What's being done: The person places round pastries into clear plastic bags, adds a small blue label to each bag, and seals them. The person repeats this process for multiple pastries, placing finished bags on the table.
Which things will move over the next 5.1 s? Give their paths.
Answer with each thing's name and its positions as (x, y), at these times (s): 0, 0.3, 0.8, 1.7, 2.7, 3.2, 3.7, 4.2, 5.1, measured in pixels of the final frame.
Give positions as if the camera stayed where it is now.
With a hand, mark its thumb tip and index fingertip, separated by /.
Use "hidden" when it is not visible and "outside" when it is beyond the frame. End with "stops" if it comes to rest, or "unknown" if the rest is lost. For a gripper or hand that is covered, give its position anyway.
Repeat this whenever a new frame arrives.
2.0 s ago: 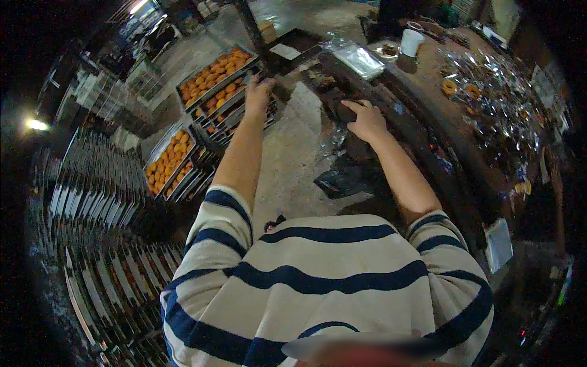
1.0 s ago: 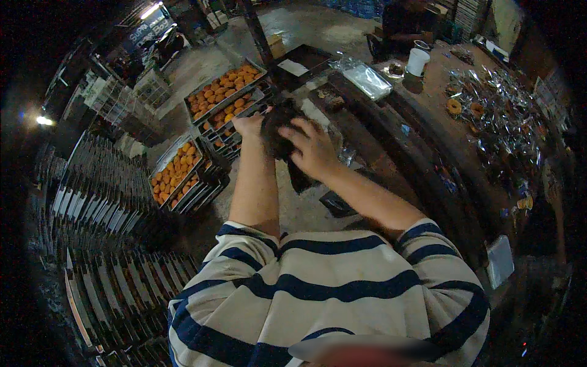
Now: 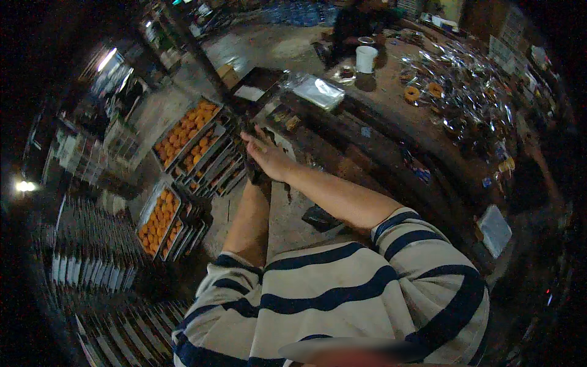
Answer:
dark cloth rag: (254, 151) (292, 143) (388, 204) (481, 241) stops
small metal stapler: (405, 154) (405, 154) (405, 154) (405, 154) (428, 146) (437, 121) (427, 99) (391, 115) (403, 112)
bagged chocolate donut: hidden hidden hidden hidden hidden (445, 124) (382, 95) (354, 124) (371, 127)
left hand: (260, 133)/(257, 124) (281, 132)/(278, 123) (389, 203)/(396, 182) (302, 216)/(303, 204) (288, 126)/(292, 114) (354, 129)/(358, 117) (380, 96)/(379, 86) (349, 111)/(356, 108) (370, 114)/(374, 113)
right hand: (248, 139)/(242, 130) (272, 163)/(272, 145) (403, 177)/(408, 151) (440, 181)/(446, 176) (428, 152)/(431, 149) (434, 128)/(437, 122) (412, 97)/(411, 93) (373, 115)/(372, 116) (386, 113)/(390, 113)

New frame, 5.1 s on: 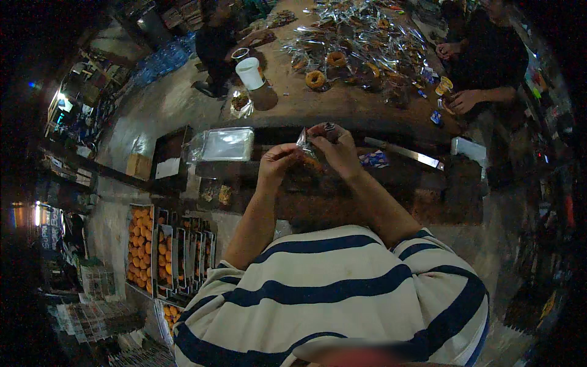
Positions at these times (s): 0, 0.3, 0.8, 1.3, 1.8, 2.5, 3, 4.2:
small metal stapler: (330, 131) (328, 132) (305, 170) (382, 156) (364, 147) (319, 154) (381, 99) (340, 167)
bagged chocolate donut: (305, 165) (310, 157) (292, 188) (317, 172) (330, 165) (320, 189) (318, 150) hidden
bagged chocolate donut: hidden hidden hidden hidden hidden hidden (387, 93) (290, 172)
small blue label: hidden hidden hidden (373, 159) (342, 147) (318, 145) (303, 143) hidden
left hand: (295, 152)/(297, 146) (299, 145)/(301, 138) (282, 163)/(278, 151) (302, 159)/(304, 158) (327, 156)/(326, 148) (318, 171)/(316, 167) (299, 146)/(294, 141) (298, 184)/(298, 161)
right hand: (311, 140)/(314, 136) (309, 136)/(309, 132) (296, 175)/(306, 165) (375, 157)/(378, 152) (352, 153)/(351, 149) (303, 160)/(314, 156) (372, 102)/(383, 100) (316, 172)/(315, 170)

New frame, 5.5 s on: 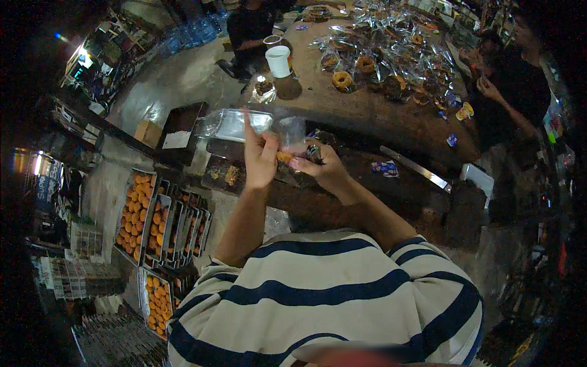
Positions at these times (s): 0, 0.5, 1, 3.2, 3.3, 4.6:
small metal stapler: (314, 152) (305, 174) (339, 164) (381, 99) (379, 100) (379, 132)
bagged chocolate donut: (292, 161) (290, 190) (324, 178) (326, 140) stops
bagged chocolate donut: hidden hidden hidden (395, 87) (395, 87) (342, 149)
left hand: (277, 139)/(248, 113) (282, 180)/(283, 174) (326, 162)/(310, 132) (280, 161)/(275, 153) (282, 160)/(277, 151) (324, 121)/(337, 125)
right hand: (294, 165)/(289, 155) (290, 178)/(294, 169) (331, 168)/(341, 160) (375, 103)/(390, 96) (374, 107)/(388, 98) (362, 129)/(361, 127)

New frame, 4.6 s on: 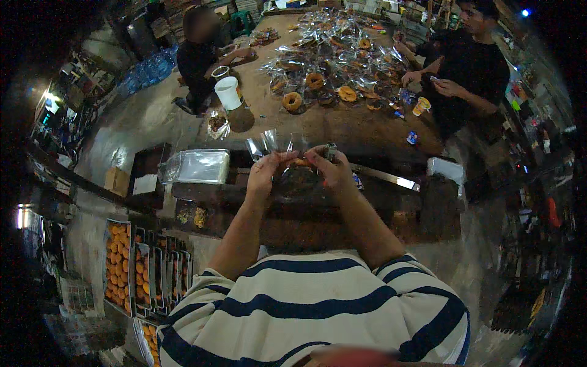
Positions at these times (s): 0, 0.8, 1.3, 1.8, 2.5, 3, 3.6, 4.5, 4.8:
small metal stapler: (331, 152) (311, 170) (306, 192) (353, 182) (313, 176) (325, 148) (290, 110) (326, 173) (322, 161)
bagged chocolate donut: (298, 176) (288, 198) (291, 212) (308, 193) (294, 214) (291, 191) (282, 167) stops
bagged golden donut with chocolate topping: (293, 101) (293, 101) (293, 101) (293, 101) (293, 101) (293, 101) (293, 101) (281, 176) (291, 175)
small blue label: hidden hidden hidden (344, 184) (296, 196) (291, 178) (268, 165) hidden hidden
left hand: (274, 153)/(289, 154) (278, 184)/(276, 175) (289, 192)/(275, 172) (304, 177)/(304, 174) (294, 203)/(291, 199) (284, 177)/(284, 170) (248, 202)/(238, 190) (272, 178)/(276, 164) (274, 158)/(279, 150)
right hand: (313, 153)/(312, 151) (288, 177)/(287, 174) (297, 197)/(306, 189) (351, 182)/(354, 176) (295, 182)/(298, 178) (311, 149)/(316, 152) (285, 112)/(291, 107) (306, 172)/(302, 169) (307, 160)/(308, 152)

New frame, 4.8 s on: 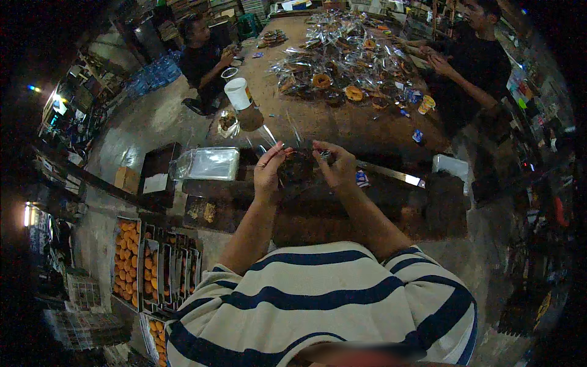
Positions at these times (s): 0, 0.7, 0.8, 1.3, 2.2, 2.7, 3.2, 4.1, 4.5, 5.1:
small metal stapler: (327, 156) (313, 161) (303, 172) (327, 178) (346, 151) (331, 155) (363, 121) (328, 157) (322, 150) (299, 150)
bagged golden donut with chocolate topping: (297, 168) (292, 190) (288, 195) (312, 197) (309, 199) (305, 195) (270, 168) hidden hidden hidden
bagged sprinkled donut: hidden hidden hidden hidden hidden hidden (374, 110) (289, 167) (280, 169) (287, 177)
left hand: (282, 153)/(286, 146) (287, 174)/(287, 167) (284, 181)/(282, 171) (314, 187)/(309, 171) (304, 186)/(300, 183) (297, 183)/(298, 178) (271, 182)/(257, 164) (284, 172)/(284, 151) (265, 157)/(273, 150) (272, 152)/(238, 133)
right hand: (313, 154)/(314, 147) (294, 167)/(295, 162) (289, 175)/(292, 171) (319, 182)/(326, 177) (316, 162)/(318, 163) (316, 157)/(323, 155) (362, 121)/(367, 115) (310, 155)/(310, 153) (304, 152)/(302, 154) (291, 153)/(285, 154)

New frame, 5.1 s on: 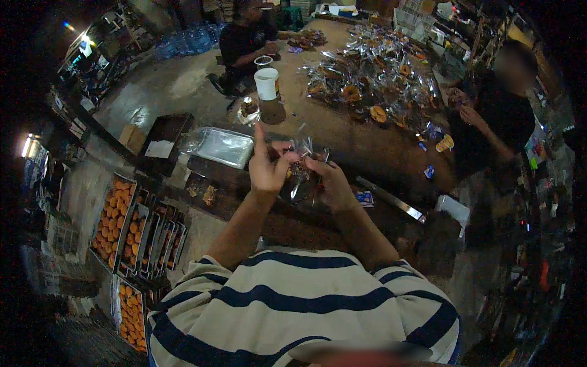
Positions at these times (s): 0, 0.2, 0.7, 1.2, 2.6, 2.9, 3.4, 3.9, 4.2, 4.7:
small metal stapler: (321, 161) (315, 176) (303, 193) (367, 197) (355, 197) (352, 196) (351, 200) (349, 204) (345, 176) (315, 184)
bagged sprinkled donut: (302, 183) (292, 196) (284, 216) (322, 199) (169, 249) (152, 263) (155, 273) (204, 265) (237, 219) (290, 207)
small blue label: hidden hidden hidden (358, 198) (352, 202) (350, 200) (347, 197) (354, 195) (334, 172) (294, 187)
left hand: (293, 155)/(263, 126) (289, 178)/(279, 152) (281, 188)/(274, 172) (322, 183)/(323, 183) (157, 243)/(157, 239) (139, 260)/(138, 256) (140, 268)/(141, 264) (190, 254)/(199, 249) (225, 205)/(230, 199) (288, 194)/(288, 180)
right hand: (313, 161)/(306, 160) (299, 178)/(301, 170) (289, 194)/(295, 190) (364, 198)/(364, 192) (350, 198)/(356, 193) (348, 198)/(353, 192) (345, 205)/(351, 195) (348, 204)/(352, 199) (335, 178)/(338, 173) (300, 194)/(300, 182)

